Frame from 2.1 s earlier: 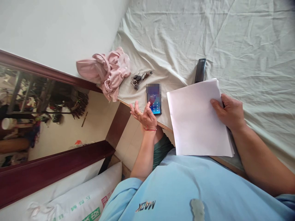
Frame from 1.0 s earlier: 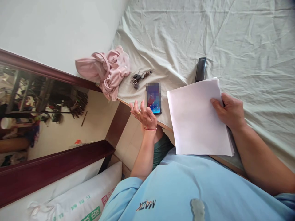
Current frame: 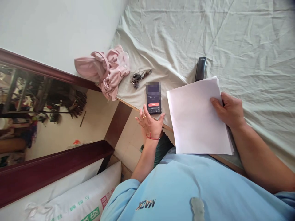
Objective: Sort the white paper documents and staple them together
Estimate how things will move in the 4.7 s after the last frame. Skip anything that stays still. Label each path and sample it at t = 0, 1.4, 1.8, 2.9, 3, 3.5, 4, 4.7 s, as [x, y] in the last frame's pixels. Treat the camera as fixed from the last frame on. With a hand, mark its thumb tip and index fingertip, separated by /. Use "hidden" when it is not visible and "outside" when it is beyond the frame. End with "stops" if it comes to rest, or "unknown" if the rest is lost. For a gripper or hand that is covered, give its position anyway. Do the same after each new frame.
left hand: [164, 113]/[144, 104] [172, 108]/[173, 110] [171, 107]/[170, 107] stops

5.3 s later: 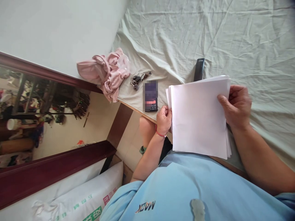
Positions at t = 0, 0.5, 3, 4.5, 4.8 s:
left hand: [173, 107]/[171, 109] [168, 108]/[162, 107] [165, 109]/[165, 110] [165, 113]/[168, 112] [164, 115]/[167, 113]
right hand: [217, 97]/[225, 92] [221, 98]/[223, 97] [219, 97]/[225, 97] [221, 101]/[224, 101] [219, 100]/[226, 98]

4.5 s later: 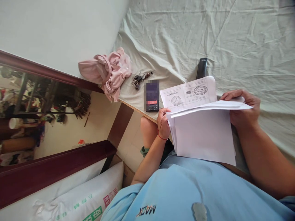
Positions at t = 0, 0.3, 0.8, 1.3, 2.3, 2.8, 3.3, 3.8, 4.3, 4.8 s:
left hand: [167, 113]/[169, 112] [166, 115]/[168, 113] [168, 112]/[168, 117] [166, 110]/[167, 113] [168, 111]/[164, 108] [168, 110]/[165, 109] stops
right hand: [224, 101]/[227, 101] [222, 100]/[230, 98] [223, 100]/[230, 96] [226, 99]/[232, 96] [230, 105]/[229, 101] [230, 106]/[229, 101] [229, 106]/[229, 101] stops

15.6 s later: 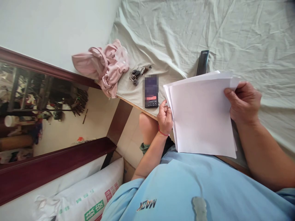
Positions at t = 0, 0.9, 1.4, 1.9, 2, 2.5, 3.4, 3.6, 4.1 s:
left hand: [169, 107]/[167, 100] [171, 107]/[172, 106] [170, 107]/[171, 104] [170, 106]/[170, 105] [170, 106]/[169, 104] [169, 106]/[168, 103] [178, 112]/[182, 106] [177, 111]/[181, 106] [176, 108]/[182, 106]
right hand: [224, 91]/[229, 89] [226, 91]/[229, 89] [234, 100]/[235, 96] [236, 99]/[240, 99] [236, 99]/[241, 98] [235, 95]/[244, 90] [227, 92]/[233, 91] [226, 92]/[234, 83] [220, 90]/[235, 66]

